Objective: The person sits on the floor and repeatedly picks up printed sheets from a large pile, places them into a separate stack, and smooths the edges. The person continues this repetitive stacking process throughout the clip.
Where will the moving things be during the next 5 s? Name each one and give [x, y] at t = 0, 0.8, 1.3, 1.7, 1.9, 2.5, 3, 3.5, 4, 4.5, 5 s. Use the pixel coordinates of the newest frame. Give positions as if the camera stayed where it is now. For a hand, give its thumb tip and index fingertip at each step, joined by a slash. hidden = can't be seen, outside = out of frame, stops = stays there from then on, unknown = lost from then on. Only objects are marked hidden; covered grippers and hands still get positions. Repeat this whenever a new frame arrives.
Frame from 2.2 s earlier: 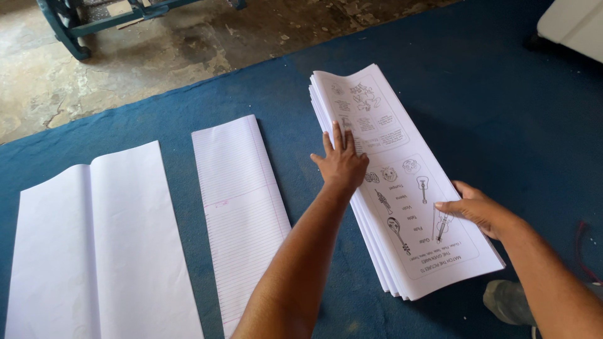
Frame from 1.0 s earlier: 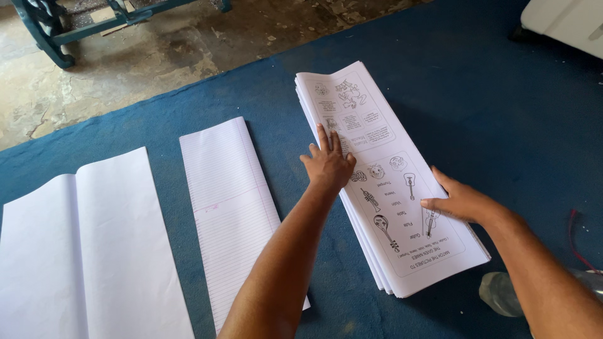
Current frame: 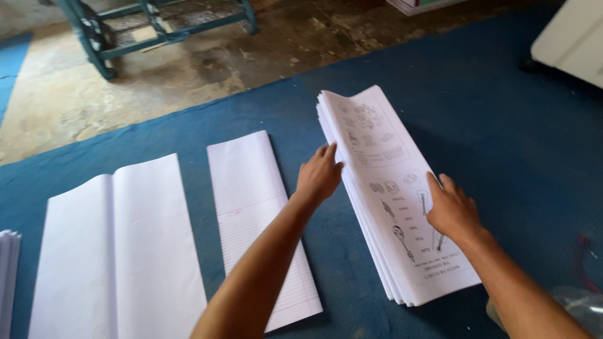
left hand: [342, 163]/[334, 139] [212, 202]/[224, 188] [133, 222]/[144, 208] [50, 262]/[46, 249] [14, 293]/outside [12, 337]/outside [26, 335]/outside [28, 334]/outside [26, 338]/outside [24, 338]/outside [44, 325]/outside
right hand: [436, 212]/[434, 172] [359, 169]/[360, 141] [305, 160]/[303, 132] [242, 189]/[236, 161] [223, 202]/[214, 174] [153, 271]/[157, 242] [107, 309]/[140, 297] [98, 313]/[129, 299] [100, 317]/[123, 302] [102, 315]/[123, 300] [105, 306]/[133, 292]

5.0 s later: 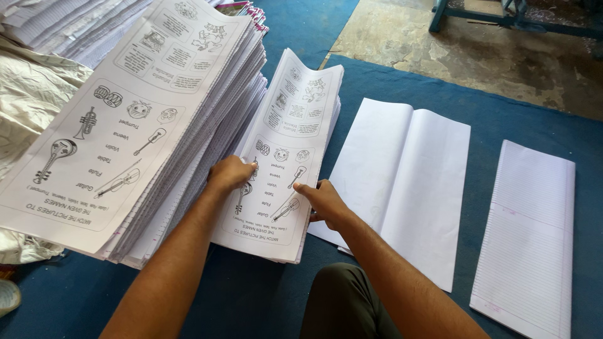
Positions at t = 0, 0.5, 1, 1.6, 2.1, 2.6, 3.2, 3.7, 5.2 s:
bundle of folded printed sheets: [285, 144] [298, 147] [310, 147] [342, 164] [361, 176] [415, 175] [524, 204] outside outside
left hand: [256, 166]/[241, 170] [268, 174]/[263, 185] [281, 174]/[278, 184] [294, 144]/[307, 156] [305, 145]/[308, 154] [355, 129]/[353, 139] [459, 140]/[449, 152] [552, 185]/[537, 194] outside/[586, 213]
right hand: [298, 185]/[307, 190] [318, 184]/[322, 186] [334, 187]/[340, 177] [378, 198]/[376, 185] [402, 211]/[399, 191] [447, 221]/[440, 198] [551, 269]/[543, 249] outside outside

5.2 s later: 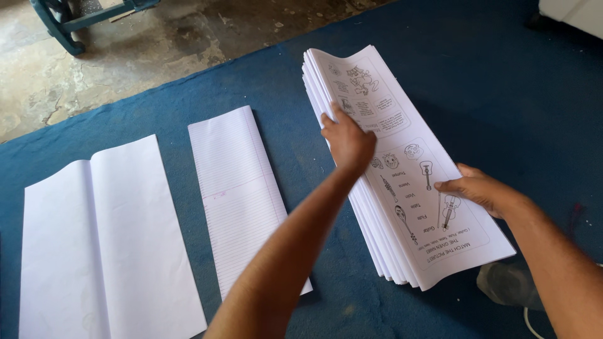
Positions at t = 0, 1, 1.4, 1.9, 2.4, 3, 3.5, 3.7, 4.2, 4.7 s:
bundle of folded printed sheets: [391, 151] [389, 149] [391, 147] [393, 145] [392, 146] [393, 143] [382, 124] stops
left hand: [366, 135]/[332, 104] [378, 145]/[346, 117] [378, 143]/[345, 114] [377, 140]/[346, 112] [377, 141]/[347, 111] [384, 160]/[356, 133] [348, 166]/[322, 134] [312, 167]/[292, 140] [208, 207]/[192, 187] [116, 228]/[97, 214]
right hand: [433, 185]/[437, 175] [433, 181]/[450, 161] [432, 179]/[451, 158] [431, 176]/[448, 161] [430, 177]/[447, 161] [430, 173]/[445, 158] [413, 145]/[427, 101] [371, 149]/[381, 110] [325, 181]/[328, 150] [327, 179]/[326, 148]

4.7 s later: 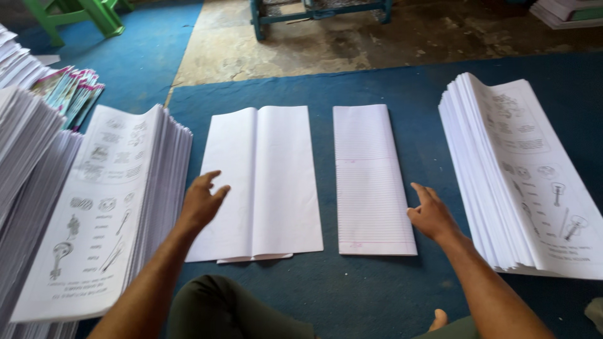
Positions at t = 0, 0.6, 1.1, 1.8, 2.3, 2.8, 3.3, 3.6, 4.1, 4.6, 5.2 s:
bundle of folded printed sheets: [106, 193] [106, 193] [106, 193] [121, 204] [113, 210] [127, 208] [144, 203] [153, 199] [170, 192] [201, 188] [247, 181]
left hand: [227, 188]/[217, 172] [149, 193]/[140, 183] [119, 227]/[84, 222] [135, 242]/[122, 252] [145, 245]/[134, 253] [157, 243]/[148, 250] [174, 244]/[170, 254] [184, 240]/[187, 248] [198, 225]/[205, 235] [204, 193]/[215, 197] [229, 172]/[233, 180]
right hand: [410, 211]/[417, 183] [414, 207]/[417, 180] [349, 192]/[350, 162] [264, 207]/[268, 184] [211, 222]/[229, 214] [202, 227]/[224, 223] [218, 215]/[237, 213] [224, 214]/[241, 202] [243, 202]/[252, 186] [271, 193]/[274, 181] [312, 192]/[307, 175]

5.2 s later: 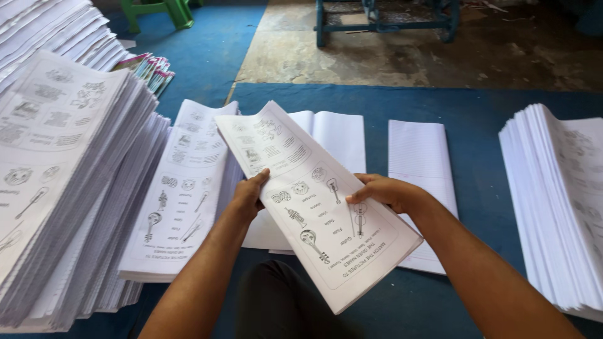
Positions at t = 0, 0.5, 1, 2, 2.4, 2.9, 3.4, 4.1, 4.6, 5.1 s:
bundle of folded printed sheets: [297, 180] [387, 164] [525, 173] outside outside outside outside outside stops
left hand: [269, 169]/[269, 177] [339, 145]/[333, 155] [431, 146]/[423, 156] [526, 180]/[504, 187] [507, 191]/[486, 200] [513, 197]/[481, 190] [539, 219]/[524, 162] [525, 237]/[503, 184] stops
right hand: [349, 199]/[344, 182] [423, 200]/[416, 180] [522, 226]/[521, 203] outside [579, 291]/[583, 276] [580, 293]/[590, 282] [578, 292]/[589, 283] [576, 291]/[599, 263] [578, 295]/outside [573, 289]/outside

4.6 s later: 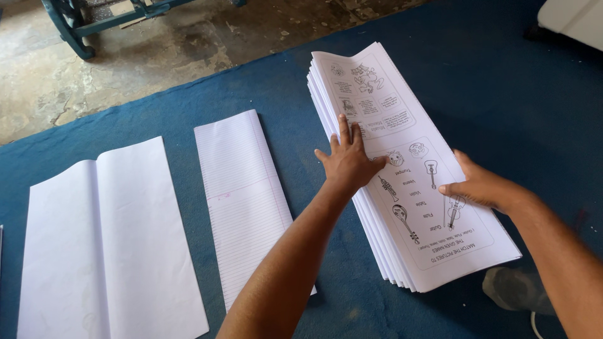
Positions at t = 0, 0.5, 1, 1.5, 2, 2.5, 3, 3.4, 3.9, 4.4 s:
bundle of folded printed sheets: [394, 149] [394, 147] [395, 146] [396, 146] [394, 145] [400, 134] stops
left hand: [388, 160]/[355, 124] [387, 161]/[353, 122] [384, 162]/[354, 121] [377, 156]/[346, 120] [376, 166]/[343, 143] [389, 152]/[342, 144] [297, 182]/[279, 173] [233, 213]/[220, 204] [172, 255]/[160, 246] [168, 269]/[159, 264]
right hand: [437, 188]/[452, 152] [433, 185]/[448, 152] [428, 180]/[441, 153] [429, 180]/[440, 152] [432, 180]/[442, 152] [429, 174]/[446, 127] [363, 160]/[361, 131] [327, 200]/[324, 175] [329, 211]/[326, 190] [337, 213]/[335, 193]

